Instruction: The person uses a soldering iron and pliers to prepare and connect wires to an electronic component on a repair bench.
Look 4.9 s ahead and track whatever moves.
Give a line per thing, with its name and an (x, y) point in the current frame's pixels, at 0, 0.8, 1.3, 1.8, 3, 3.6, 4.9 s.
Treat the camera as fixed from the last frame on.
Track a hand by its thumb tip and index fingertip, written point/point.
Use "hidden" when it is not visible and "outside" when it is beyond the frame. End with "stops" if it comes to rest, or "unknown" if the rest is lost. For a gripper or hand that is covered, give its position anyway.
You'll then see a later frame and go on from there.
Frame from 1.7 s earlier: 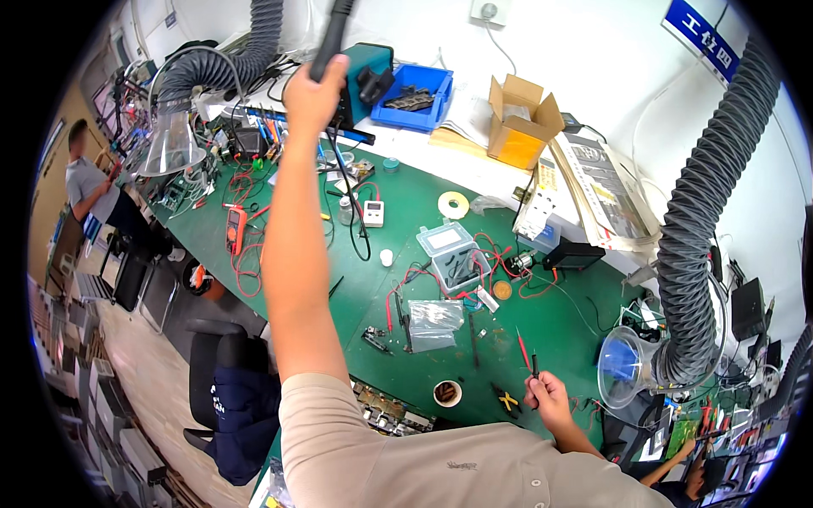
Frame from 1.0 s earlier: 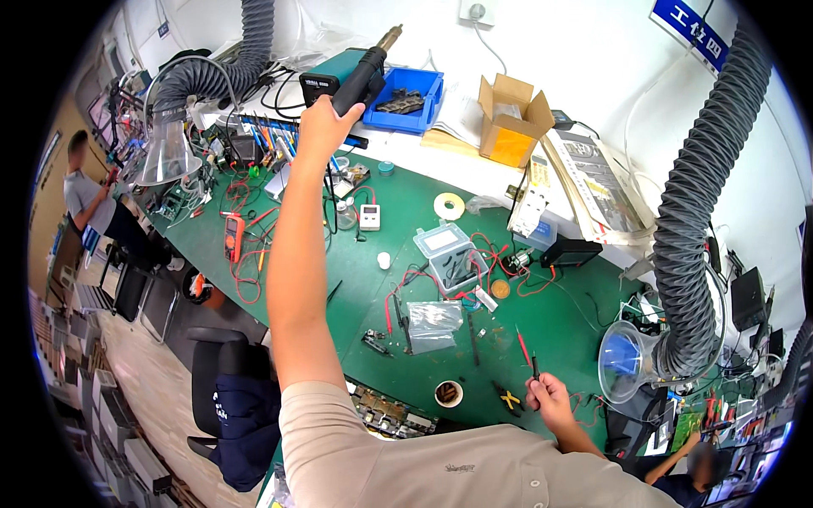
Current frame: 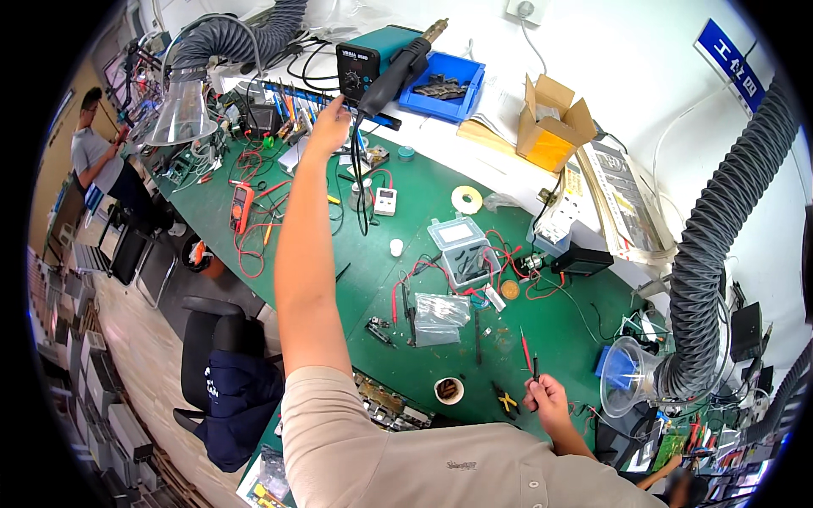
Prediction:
black hot air gun: (403, 66) (403, 66) (403, 66) (403, 66) (403, 66) (403, 66) (409, 35)
black test probe: (535, 368) (540, 379) (544, 399) (560, 420) (563, 417) (569, 415) (554, 402)
left hand: (343, 113)/(340, 96) (334, 159)/(334, 150) unknown
right hand: (534, 383)/(529, 389) (537, 392)/(535, 399) (543, 413)/(539, 418) (557, 432)/(552, 434) (559, 429)/(558, 437) (565, 428)/(560, 433) (548, 413)/(544, 420)

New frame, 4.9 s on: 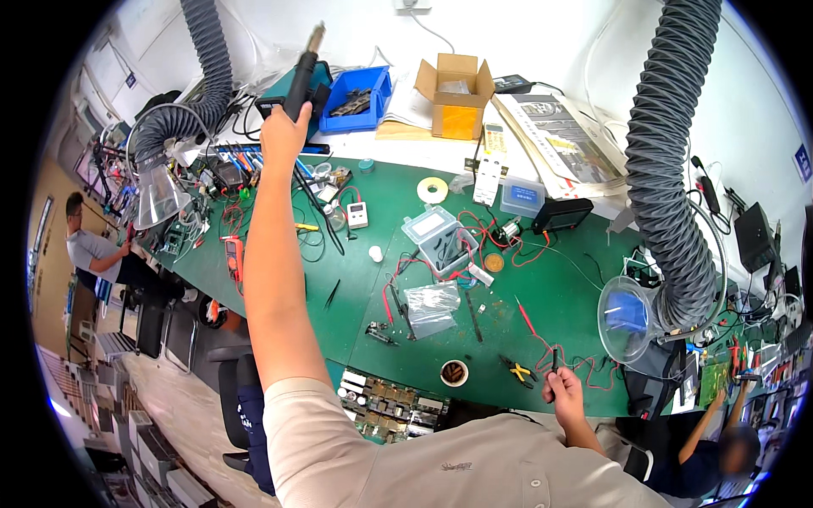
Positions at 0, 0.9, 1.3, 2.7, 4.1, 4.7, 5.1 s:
black hot air gun: (304, 72) (258, 430) (466, 406) (561, 361) (498, 361) (529, 375) (524, 368)
black test probe: (555, 362) (555, 336) (538, 343) (503, 332) (401, 398) (438, 382) (422, 380)
left hand: (308, 105)/(284, 115) (270, 427)/(262, 383) (483, 426)/(444, 402) (517, 382)/(513, 374) (414, 427)/(412, 418) (449, 403)/(442, 405) (437, 402)/(431, 405)
right hand: (552, 374)/(550, 382) (560, 357)/(558, 354) (551, 372)/(540, 359) (530, 366)/(507, 361) (528, 376)/(504, 347) (550, 381)/(529, 358) (550, 375)/(528, 353)

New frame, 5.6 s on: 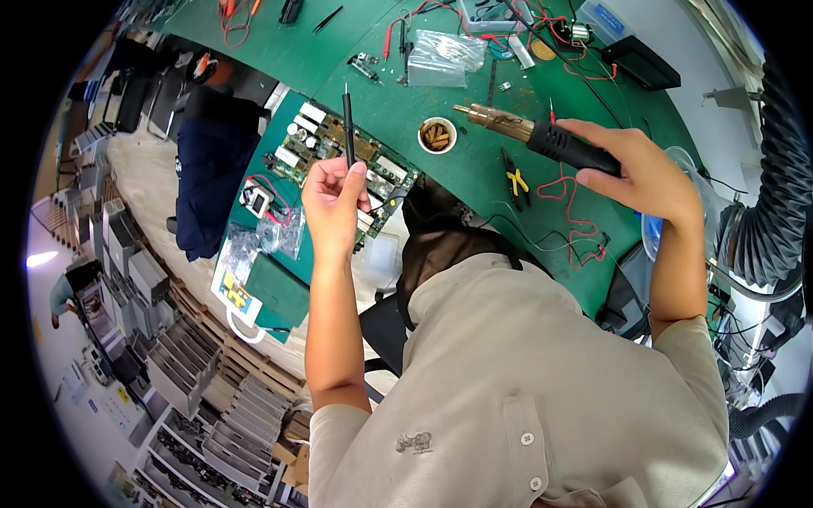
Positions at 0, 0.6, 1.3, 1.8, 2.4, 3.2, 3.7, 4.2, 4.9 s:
black test probe: (349, 131) (376, 121) (419, 113) (423, 116) stops
left hand: (360, 165)/(353, 167) (379, 159)/(372, 152) (418, 152)/(404, 151) (421, 155)/(408, 153) stops
right hand: (589, 178)/(566, 128) (597, 194)/(571, 144) (597, 198)/(573, 151) (598, 196)/(574, 150) (603, 196)/(579, 146) (607, 189)/(584, 140) (604, 192)/(581, 144) (599, 195)/(573, 152) (599, 200)/(572, 156)

